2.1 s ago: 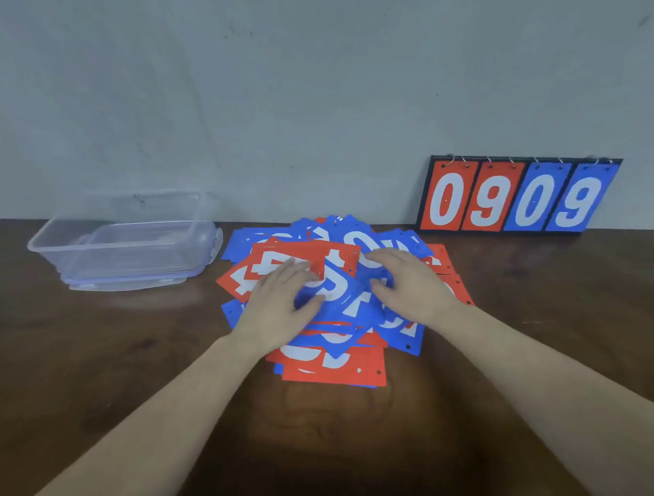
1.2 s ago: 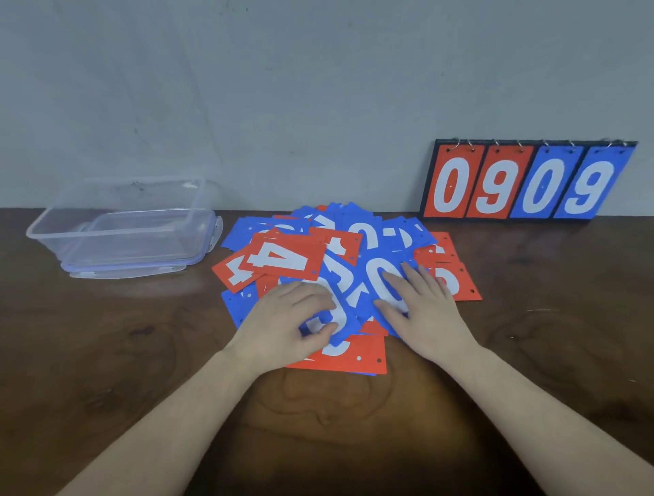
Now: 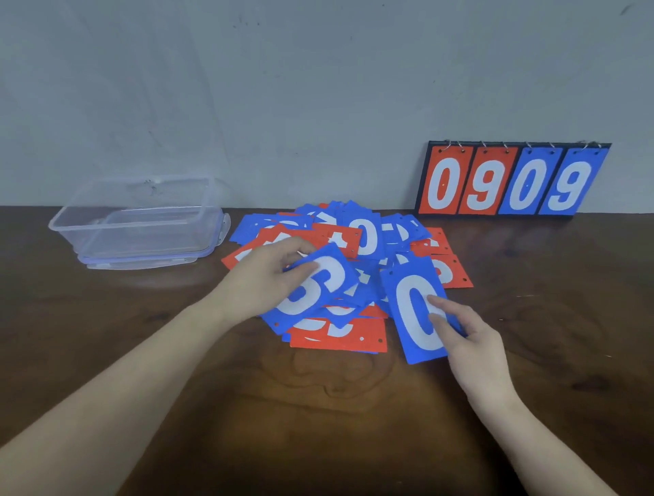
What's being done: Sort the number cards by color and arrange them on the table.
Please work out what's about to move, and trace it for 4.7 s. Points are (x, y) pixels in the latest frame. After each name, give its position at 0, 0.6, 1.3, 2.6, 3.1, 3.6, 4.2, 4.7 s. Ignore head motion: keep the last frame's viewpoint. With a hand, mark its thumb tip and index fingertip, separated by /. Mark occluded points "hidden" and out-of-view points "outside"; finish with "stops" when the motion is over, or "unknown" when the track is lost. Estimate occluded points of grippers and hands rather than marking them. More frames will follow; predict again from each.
blue 0 card: (419, 310) (306, 342) (164, 341) (62, 383) (56, 379) stops
blue 9 card: (310, 286) (196, 338) (112, 405) (240, 380) (398, 374) (543, 373) (553, 382) (618, 363)
left hand: (316, 262)/(316, 262) (188, 309)/(195, 297) (70, 428)/(85, 393) (63, 416)/(86, 383) (283, 379)/(290, 370) (475, 383)/(459, 366) (426, 372)/(429, 358) (292, 339)/(291, 326)
right hand: (432, 312)/(430, 296) (317, 337)/(305, 317) (165, 348)/(152, 317) (210, 432)/(195, 408) (412, 424)/(392, 401) outside/(626, 399) (619, 382)/(598, 364) (434, 337)/(421, 320)

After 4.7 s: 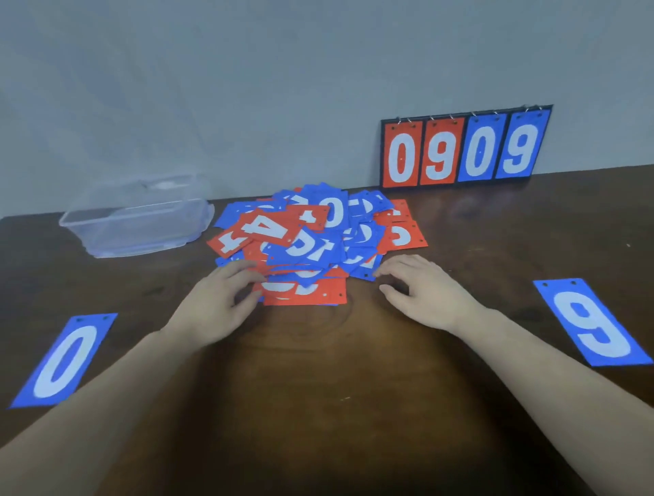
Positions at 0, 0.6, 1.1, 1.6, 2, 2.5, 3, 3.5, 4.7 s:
red 1 card: (308, 217) (305, 211) (322, 225) (345, 221) (362, 216) (343, 244) (235, 324) (56, 453) (82, 472)
red 4 card: (268, 227) (270, 228) (271, 244) (270, 246) (270, 245) (248, 261) (112, 342) outside (250, 337)
left hand: (258, 293)/(262, 287) (260, 248)/(262, 228) (266, 259)/(270, 244) (271, 254)/(269, 226) (275, 257)/(273, 223) (241, 242)/(238, 241) (83, 340)/(85, 316) outside (214, 315)/(209, 299)
right hand: (384, 287)/(374, 275) (307, 240)/(303, 217) (343, 231)/(347, 233) (358, 233)/(366, 205) (383, 217)/(382, 216) (363, 241)/(368, 232) (251, 290)/(248, 285) (83, 395)/(93, 383) (335, 313)/(327, 291)

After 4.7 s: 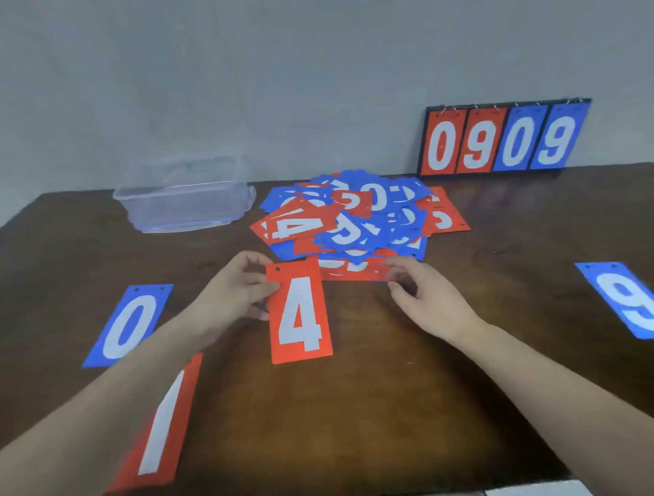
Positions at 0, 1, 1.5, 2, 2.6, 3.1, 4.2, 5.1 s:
red 4 card: (298, 312) (339, 390) (341, 390) (354, 392) stops
red 2 card: (352, 202) (352, 202) (352, 202) (352, 202) (350, 200) (368, 206) (344, 255) (224, 413)
red 4 card: (299, 225) (299, 225) (299, 225) (299, 225) (304, 226) (300, 230) (218, 288) (83, 415)
left hand: (279, 283)/(272, 270) (335, 362)/(338, 322) (354, 388)/(353, 346) (320, 264)/(322, 245) (300, 230)/(290, 214) (300, 234)/(282, 206) (209, 294)/(201, 286) (59, 430)/(44, 423)
right hand: (390, 286)/(381, 266) (423, 314)/(411, 316) (405, 305)/(393, 308) (397, 260)/(387, 256) (351, 209)/(350, 193) (377, 212)/(388, 201) (359, 235)/(357, 235) (221, 389)/(196, 360)

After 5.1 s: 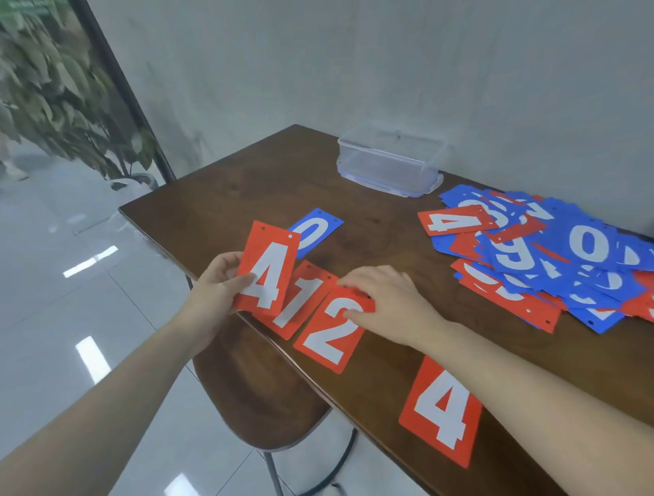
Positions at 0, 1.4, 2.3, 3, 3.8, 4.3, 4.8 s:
red 4 card: (446, 406) (440, 400) (426, 395) (408, 384) hidden hidden hidden
red 4 card: (266, 268) (509, 422) (459, 402) (420, 388) (452, 438) stops
blue 0 card: (589, 243) (589, 243) (589, 243) (589, 243) (589, 243) (586, 244) (587, 258)
left hand: (256, 265)/(251, 257) (477, 427)/(489, 386) (481, 418)/(490, 373) (469, 410)/(465, 362) (466, 270)/(472, 260) (505, 237)/(507, 216) (469, 230)/(460, 211)
right hand: (343, 309)/(337, 279) (571, 409)/(565, 379) (521, 452)/(519, 401) (498, 461)/(477, 408) (543, 308)/(545, 294) (588, 259)/(589, 242) (566, 247)/(588, 230)

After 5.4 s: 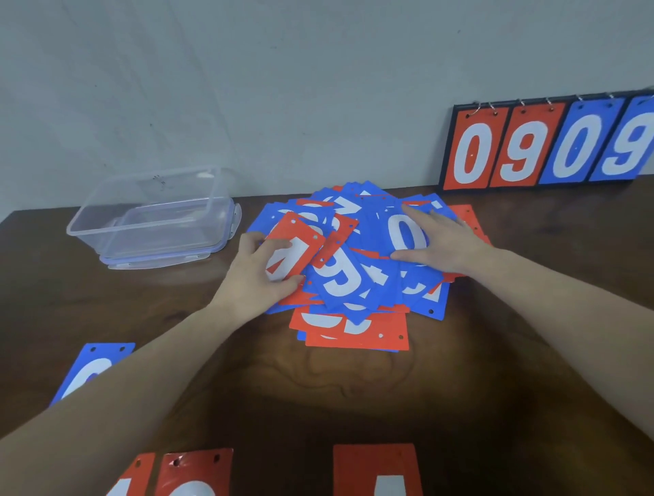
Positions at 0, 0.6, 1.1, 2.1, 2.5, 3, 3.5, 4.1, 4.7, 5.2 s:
red 4 card: (289, 252) (290, 264) (278, 350) outside (376, 495) stops
blue 0 card: (407, 234) (431, 245) (440, 309) (443, 393) (220, 377) (65, 407) (46, 426) (82, 395) stops
blue 1 card: hidden (391, 221) (391, 221) (391, 221) (391, 221) (391, 221) (391, 221) (391, 221) (392, 225) (409, 252)
blue 9 card: (338, 274) (338, 274) (338, 274) (338, 274) (338, 274) (338, 274) (338, 274) (338, 274) (337, 274) (331, 291)
left hand: (301, 278)/(290, 244) (278, 270)/(277, 247) (256, 344)/(260, 316) (343, 451)/(349, 396) (100, 435)/(109, 416) outside (20, 461)/(36, 433) (264, 317)/(268, 290) (336, 285)/(324, 266) (341, 319)/(339, 299)
right hand: (390, 253)/(404, 205) (425, 256)/(446, 209) (453, 306)/(449, 280) (472, 370)/(490, 343) (243, 359)/(252, 321) (82, 364)/(78, 355) (120, 342)/(120, 317) (403, 278)/(397, 262) (412, 229)/(403, 206) (412, 252)/(418, 244)

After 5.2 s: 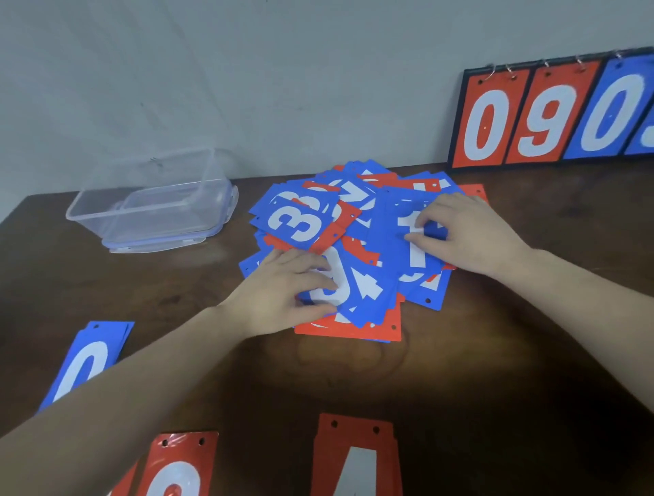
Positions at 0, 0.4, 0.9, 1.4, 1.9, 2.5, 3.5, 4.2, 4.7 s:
blue 1 card: (411, 235) (412, 238) (414, 235) (427, 266) (422, 257) (403, 267) (243, 358) (174, 332) hidden
blue 9 card: (325, 276) (321, 272) (324, 278) (316, 246) (317, 242) (302, 267) (25, 443) outside (116, 391)
left hand: (332, 306)/(332, 285) (331, 300)/(329, 247) (336, 304)/(333, 262) (322, 296)/(320, 255) (332, 264)/(312, 214) (304, 304)/(305, 245) (19, 465)/outside outside (74, 398)/(75, 369)
right hand: (410, 237)/(419, 227) (405, 254)/(409, 204) (405, 253)/(416, 193) (424, 293)/(450, 226) (430, 279)/(428, 237) (414, 289)/(408, 252) (225, 385)/(214, 318) (155, 340)/(160, 307) (246, 302)/(239, 293)

